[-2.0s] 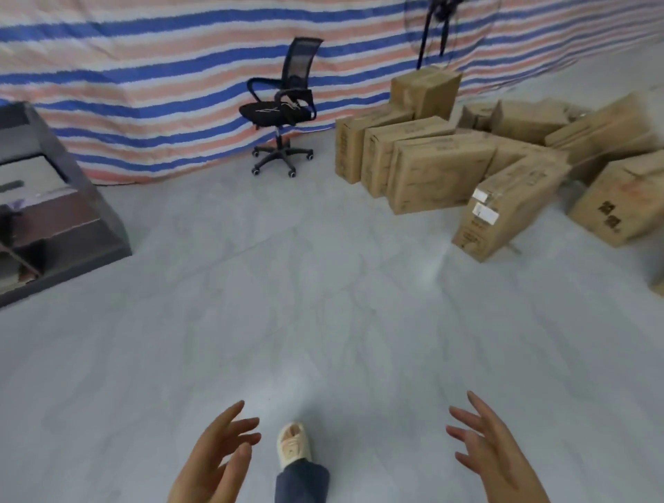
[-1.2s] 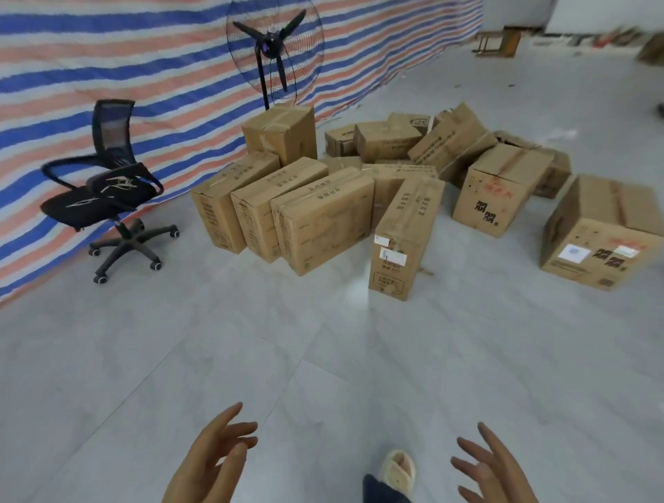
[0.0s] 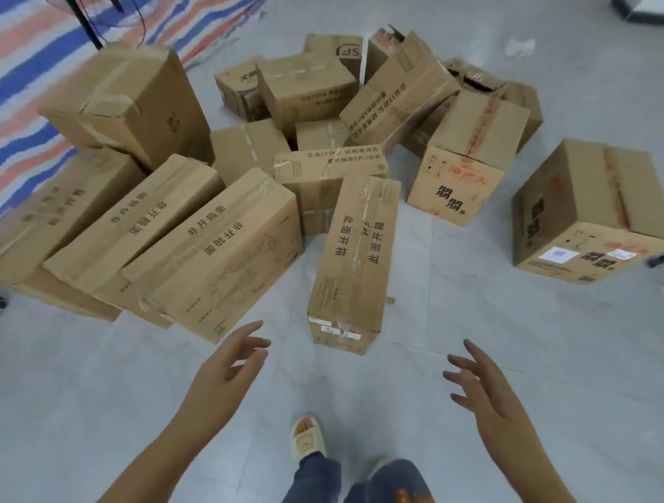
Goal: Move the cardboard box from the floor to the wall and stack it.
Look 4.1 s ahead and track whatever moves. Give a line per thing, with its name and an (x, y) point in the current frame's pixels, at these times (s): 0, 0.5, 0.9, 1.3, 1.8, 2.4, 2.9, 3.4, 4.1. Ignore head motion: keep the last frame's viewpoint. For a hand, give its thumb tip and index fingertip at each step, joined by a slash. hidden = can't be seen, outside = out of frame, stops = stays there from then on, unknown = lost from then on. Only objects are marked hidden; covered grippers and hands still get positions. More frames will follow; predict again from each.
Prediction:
narrow cardboard box with white labels: (355, 259) (359, 257) (366, 262) (360, 298) (359, 304) (349, 342) outside hidden hidden
left hand: (261, 351)/(267, 326) (318, 301)/(304, 300) (327, 304)/(325, 302) (323, 278)/(326, 282) (329, 259)/(330, 270) (316, 325)/(313, 337) outside unknown
right hand: (461, 372)/(461, 343) (375, 311)/(381, 309) (382, 312)/(385, 313) (400, 287)/(400, 286) (390, 271)/(392, 277) (396, 292)/(393, 296) outside unknown

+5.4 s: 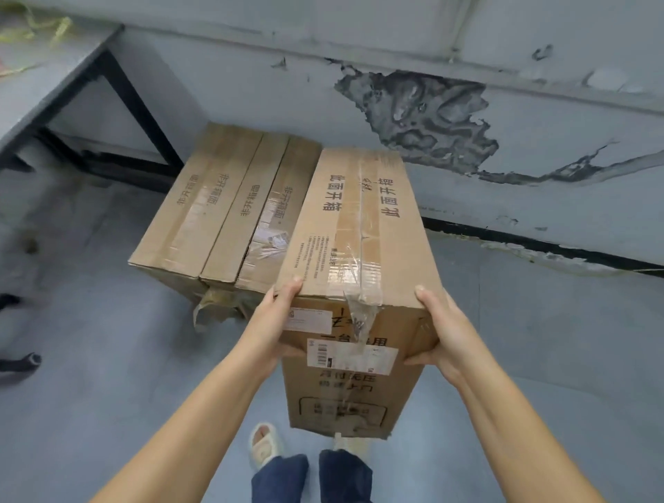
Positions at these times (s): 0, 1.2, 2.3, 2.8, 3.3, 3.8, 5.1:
narrow cardboard box with white labels: (356, 285) (331, 234) (321, 247) (321, 247) hidden hidden hidden
left hand: (297, 277)/(302, 276) (288, 288)/(288, 287) (242, 358)/(253, 317) outside/(284, 481) unknown
right hand: (417, 287)/(415, 277) (348, 294)/(352, 279) (419, 425)/(426, 360) outside unknown

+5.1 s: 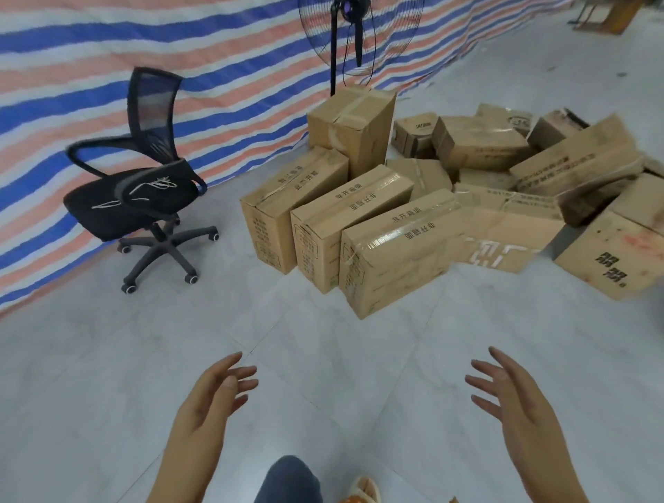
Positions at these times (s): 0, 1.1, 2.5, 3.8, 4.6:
narrow taped cardboard box: (403, 249) (410, 230) (415, 256) (427, 181) (257, 235)
left hand: (227, 378)/(245, 358) (359, 212)/(358, 211) (366, 230)/(363, 237) (376, 121)/(383, 131) (191, 239)/(212, 244)
right hand: (497, 370)/(486, 347) (397, 245)/(400, 249) (414, 257)/(413, 257) (457, 130)/(456, 131) (304, 172)/(299, 174)

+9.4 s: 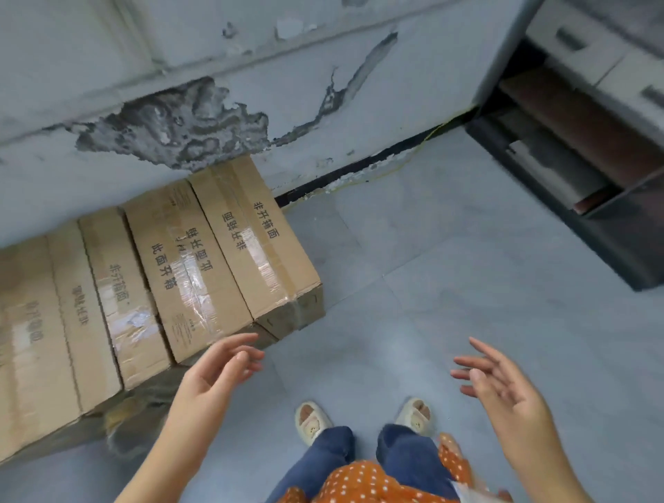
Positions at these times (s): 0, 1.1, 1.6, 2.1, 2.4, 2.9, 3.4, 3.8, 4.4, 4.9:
left hand: (243, 353)/(260, 341) outside outside unknown
right hand: (472, 375)/(467, 346) outside unknown

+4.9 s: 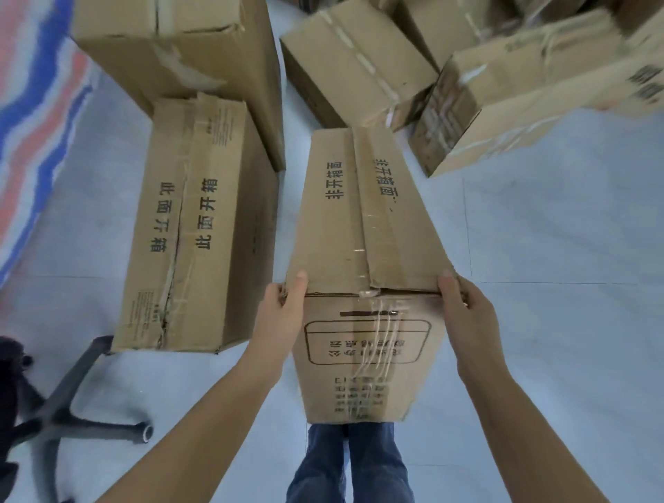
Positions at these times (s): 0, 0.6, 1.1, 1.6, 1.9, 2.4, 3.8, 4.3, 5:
narrow taped cardboard box: (368, 275) (361, 277) (391, 236) (434, 253) outside outside hidden hidden outside
left hand: (298, 271)/(301, 288) (306, 276)/(301, 282) (403, 353)/(395, 345) unknown
right hand: (447, 273)/(434, 275) (424, 266)/(420, 266) (636, 245)/(603, 250) unknown

